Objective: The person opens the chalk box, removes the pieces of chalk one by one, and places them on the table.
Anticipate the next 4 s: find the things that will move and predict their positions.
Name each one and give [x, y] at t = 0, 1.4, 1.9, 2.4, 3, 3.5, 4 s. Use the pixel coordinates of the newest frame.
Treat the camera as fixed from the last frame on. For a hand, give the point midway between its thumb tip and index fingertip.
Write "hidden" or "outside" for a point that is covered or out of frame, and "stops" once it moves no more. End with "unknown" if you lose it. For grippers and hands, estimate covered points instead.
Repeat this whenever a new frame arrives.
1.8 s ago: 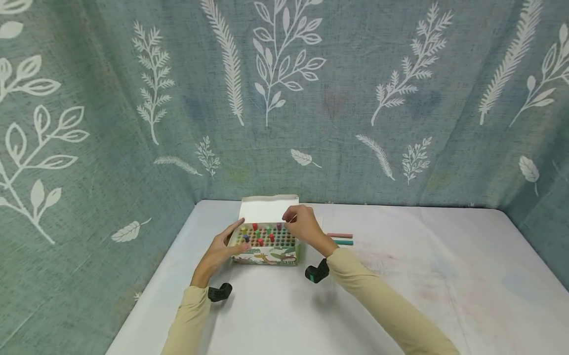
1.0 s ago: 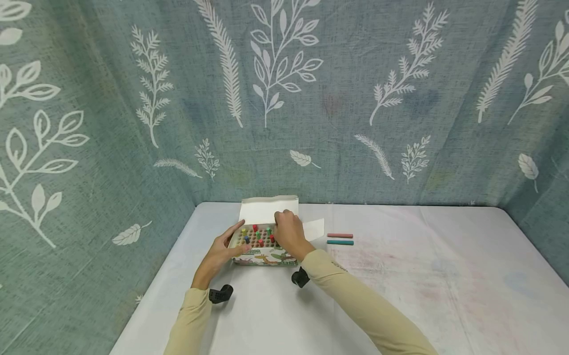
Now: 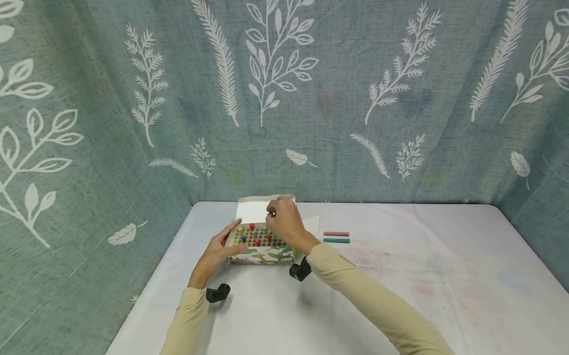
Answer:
purple chalk stick: [273, 215] [300, 205] [313, 208] [327, 214] [339, 219] [342, 228] [341, 239]
right hand: [259, 214] [295, 198] [311, 203] [325, 209] [337, 216] [340, 225] [338, 237]

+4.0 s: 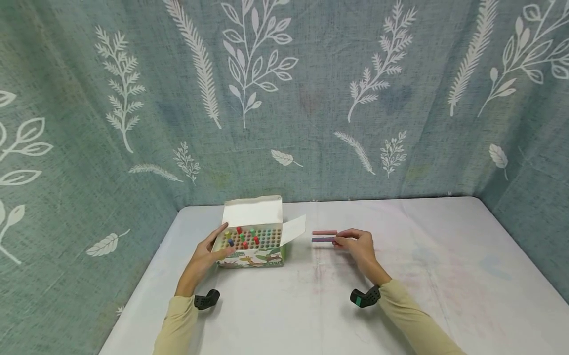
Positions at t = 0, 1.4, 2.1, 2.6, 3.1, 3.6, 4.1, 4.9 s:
right hand: [325, 236] [319, 229] [291, 211] [269, 215] [248, 227] [244, 238] [242, 240] [242, 228]

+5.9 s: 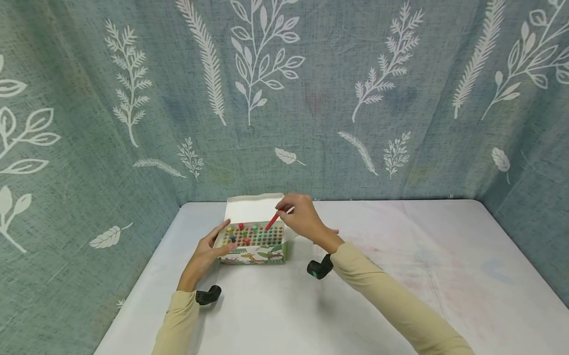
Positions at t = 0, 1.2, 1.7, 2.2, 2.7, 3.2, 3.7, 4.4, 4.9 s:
red chalk stick: [273, 220] [300, 215] [312, 212] [326, 217] [328, 231] [327, 242] [325, 248] stops
right hand: [266, 211] [298, 209] [312, 208] [326, 215] [329, 229] [327, 240] [324, 244] [323, 247] [316, 236]

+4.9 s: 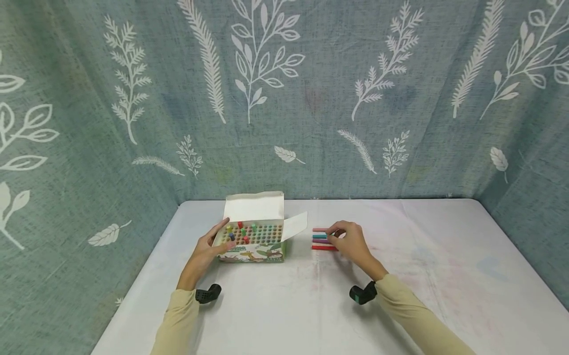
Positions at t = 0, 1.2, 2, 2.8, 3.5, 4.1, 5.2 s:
right hand: [316, 234] [278, 214] [254, 222] [239, 227] [242, 228] [241, 224] [247, 213]

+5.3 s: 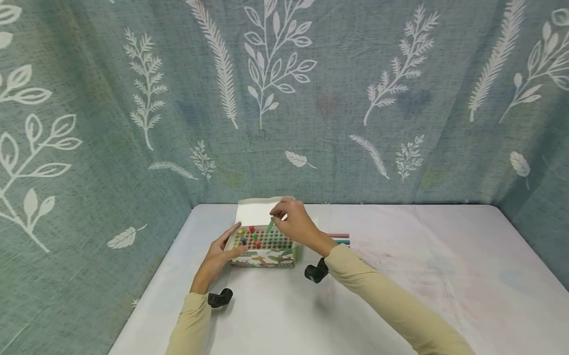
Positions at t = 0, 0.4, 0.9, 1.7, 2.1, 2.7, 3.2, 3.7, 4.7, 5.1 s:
light green chalk stick: [270, 226] [279, 223] [291, 225] [314, 224] [326, 231] [336, 243] [338, 252] [337, 259] stops
right hand: [261, 217] [272, 215] [286, 216] [311, 217] [324, 224] [334, 235] [336, 247] [335, 255] [336, 260] [332, 252]

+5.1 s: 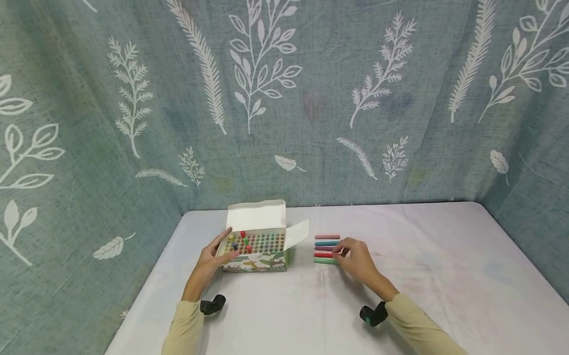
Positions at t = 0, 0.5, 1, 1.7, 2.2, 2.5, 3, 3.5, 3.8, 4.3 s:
coral pink chalk stick: [249, 249] [249, 249] [249, 249] [249, 249] [249, 249] [248, 247] [248, 245] [247, 244] [251, 237] [262, 228]
right hand: [323, 254] [307, 235] [281, 227] [251, 236] [235, 246] [235, 250] [237, 250] [233, 238] [239, 231] [257, 222]

